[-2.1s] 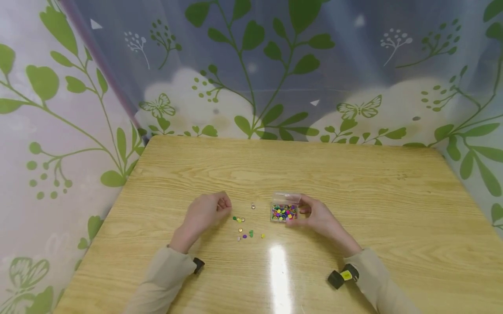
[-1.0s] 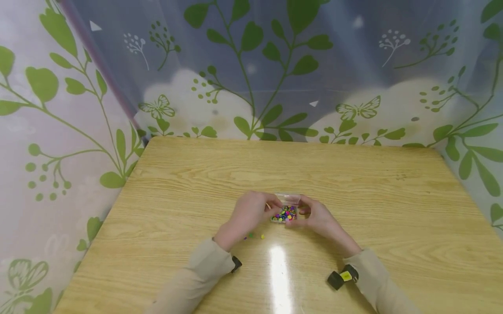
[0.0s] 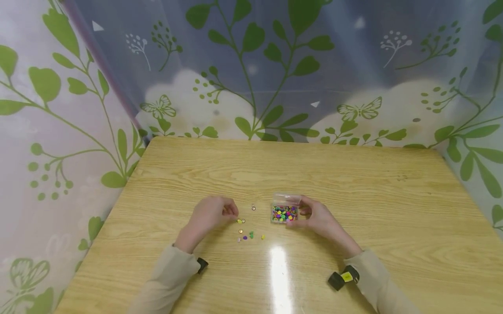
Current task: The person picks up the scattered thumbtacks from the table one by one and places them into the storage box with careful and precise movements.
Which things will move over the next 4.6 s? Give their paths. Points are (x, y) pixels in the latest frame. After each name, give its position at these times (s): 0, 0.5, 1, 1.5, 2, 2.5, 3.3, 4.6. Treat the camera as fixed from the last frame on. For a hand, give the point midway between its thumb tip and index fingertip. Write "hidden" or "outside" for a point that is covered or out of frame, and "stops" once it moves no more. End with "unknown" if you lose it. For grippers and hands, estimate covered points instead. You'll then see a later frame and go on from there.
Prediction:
dark green thumbtack: (236, 218) (233, 210) (259, 208) (278, 211) hidden hidden hidden hidden
yellow thumbtack: (240, 221) (240, 221) hidden hidden hidden (240, 219) (241, 207) hidden
left hand: (238, 214) (235, 208) (258, 207) (277, 209) (262, 200) (240, 213) (242, 206) (259, 202)

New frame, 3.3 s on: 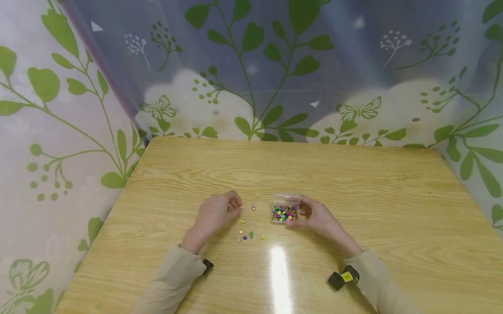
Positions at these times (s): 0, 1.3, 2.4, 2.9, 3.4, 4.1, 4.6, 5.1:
yellow thumbtack: (241, 221) (241, 221) (253, 214) (277, 211) hidden hidden hidden hidden
left hand: (242, 206) (259, 202) (252, 211) (276, 209) (277, 205) (255, 201) (255, 202) (254, 197)

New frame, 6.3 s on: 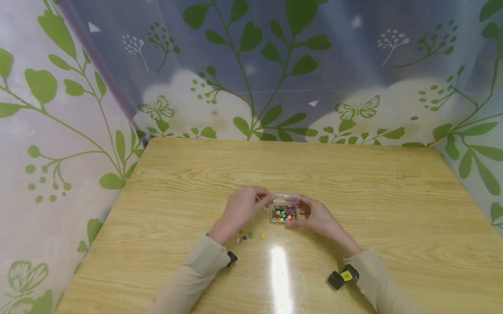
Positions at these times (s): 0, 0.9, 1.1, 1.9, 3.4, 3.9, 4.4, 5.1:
silver thumbtack: (273, 198) (250, 204) (249, 201) (279, 210) hidden hidden hidden hidden
metallic thumbtack: (242, 221) (242, 221) (242, 221) hidden (243, 220) (246, 210) (273, 210) (291, 208)
left hand: (273, 197) (250, 202) (248, 199) (278, 208) (244, 217) (247, 208) (273, 208) (290, 206)

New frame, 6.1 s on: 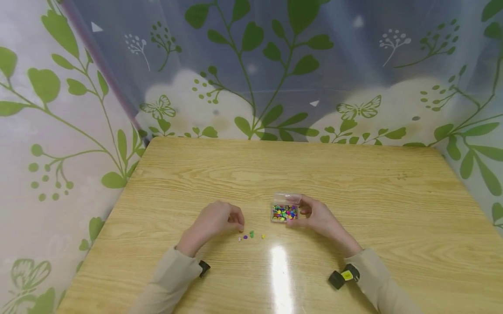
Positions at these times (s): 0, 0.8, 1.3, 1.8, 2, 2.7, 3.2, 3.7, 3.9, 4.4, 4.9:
gold thumbtack: (241, 230) (238, 218) (260, 212) (284, 207) stops
white thumbtack: (240, 239) (240, 239) (240, 239) (240, 239) (240, 239) (240, 239) (239, 239) (239, 230) (242, 227) (266, 207) (276, 208)
left hand: (243, 224) (238, 217) (260, 210) (284, 205) (286, 201) (252, 212) (240, 237) (240, 228) (243, 224) (266, 207) (272, 201)

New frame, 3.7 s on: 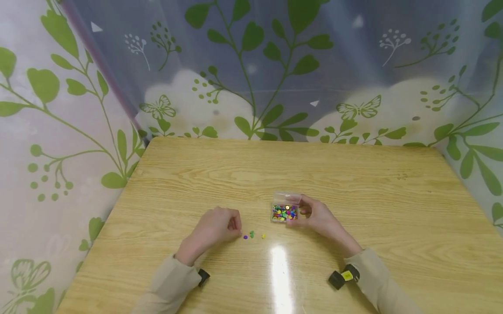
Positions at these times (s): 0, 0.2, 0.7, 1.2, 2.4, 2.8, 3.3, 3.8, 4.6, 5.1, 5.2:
white thumbtack: (239, 230) (242, 228) (266, 207) (276, 209) stops
green thumbtack: (252, 233) (252, 233) (252, 233) (252, 233) (254, 232) (253, 224) (259, 215) (281, 205) hidden hidden hidden
left hand: (240, 228) (243, 224) (266, 207) (272, 201) (254, 228) (253, 221) (258, 212) (279, 203) (273, 211) (265, 234) (265, 234)

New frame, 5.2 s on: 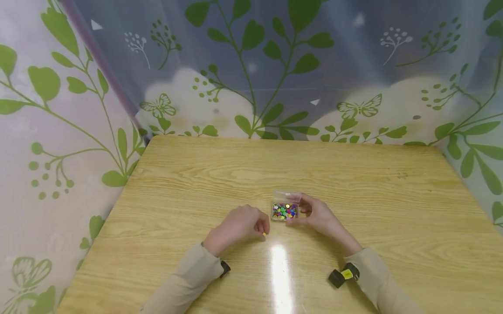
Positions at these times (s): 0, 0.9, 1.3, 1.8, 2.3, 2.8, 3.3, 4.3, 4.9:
yellow thumbtack: (265, 235) (268, 210) (284, 204) hidden hidden hidden hidden hidden hidden
green thumbtack: (255, 233) (255, 233) (255, 233) (255, 233) (257, 233) (259, 230) (264, 218) hidden hidden
left hand: (265, 233) (269, 209) (283, 203) (272, 206) (258, 229) (258, 228) (261, 217) (266, 205) (248, 234)

